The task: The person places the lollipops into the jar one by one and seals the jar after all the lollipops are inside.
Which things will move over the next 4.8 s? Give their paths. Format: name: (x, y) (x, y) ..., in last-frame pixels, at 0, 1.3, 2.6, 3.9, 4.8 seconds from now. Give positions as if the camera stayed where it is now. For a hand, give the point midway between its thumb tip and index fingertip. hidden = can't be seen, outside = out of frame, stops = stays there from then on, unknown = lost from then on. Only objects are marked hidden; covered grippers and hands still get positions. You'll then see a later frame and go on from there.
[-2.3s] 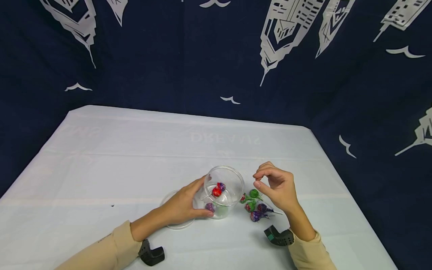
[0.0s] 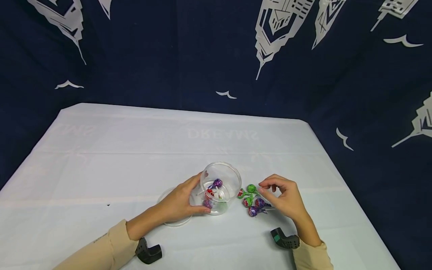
green lollipop: (252, 189) (252, 189) (251, 188) (253, 176) (254, 170)
right hand: (264, 189) (266, 198) (268, 196) (271, 186) (273, 179)

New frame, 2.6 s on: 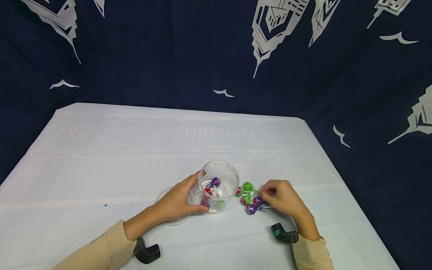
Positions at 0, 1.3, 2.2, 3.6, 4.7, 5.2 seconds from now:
green lollipop: (248, 187) (251, 174) (251, 169) (230, 178) (224, 190) (224, 190)
right hand: (266, 194) (269, 184) (271, 177) (249, 177) (254, 180) (260, 183)

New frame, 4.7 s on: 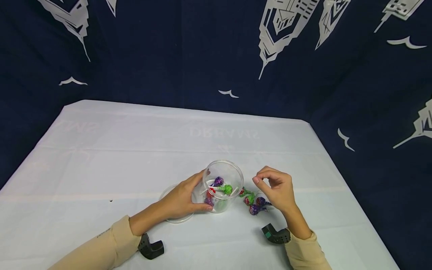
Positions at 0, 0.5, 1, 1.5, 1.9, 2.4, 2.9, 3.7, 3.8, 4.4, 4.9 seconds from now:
green and red lollipop: (249, 200) (249, 200) (249, 200) (249, 200) (249, 200) (249, 200) (250, 200) (249, 199) (249, 198) (250, 193) (250, 187)
right hand: (259, 180) (265, 183) (267, 184) (269, 187) (268, 188) (264, 191) (262, 193) (263, 194) (263, 194) (265, 190) (267, 186)

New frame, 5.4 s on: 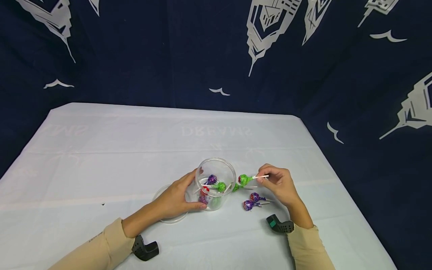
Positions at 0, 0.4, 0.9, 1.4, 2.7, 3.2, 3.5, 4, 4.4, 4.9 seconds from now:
green and red lollipop: (244, 179) (245, 177) (238, 174) (226, 176) (220, 194) stops
right hand: (261, 180) (262, 177) (256, 172) (243, 171) (244, 175) (248, 181) (251, 182) (252, 182) (251, 185) (251, 188)

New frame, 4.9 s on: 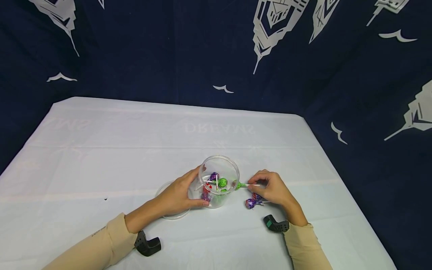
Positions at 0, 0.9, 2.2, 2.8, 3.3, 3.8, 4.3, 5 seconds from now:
green and red lollipop: (236, 184) (237, 184) (244, 172) (248, 167) (250, 165) (244, 165) (235, 166) (229, 174)
right hand: (254, 186) (255, 185) (261, 177) (265, 171) (268, 168) (262, 164) (254, 164) (246, 165)

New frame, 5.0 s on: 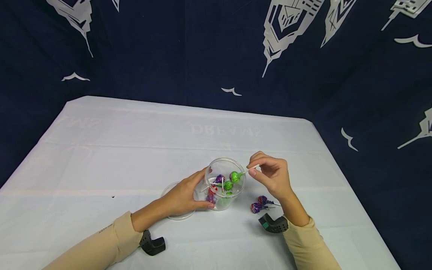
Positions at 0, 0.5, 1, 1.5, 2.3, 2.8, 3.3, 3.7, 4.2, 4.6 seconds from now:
green and red lollipop: (236, 177) (217, 184) stops
right hand: (253, 169) (256, 169) (255, 170) (259, 175) (266, 187) (274, 188) (281, 193) (285, 197) stops

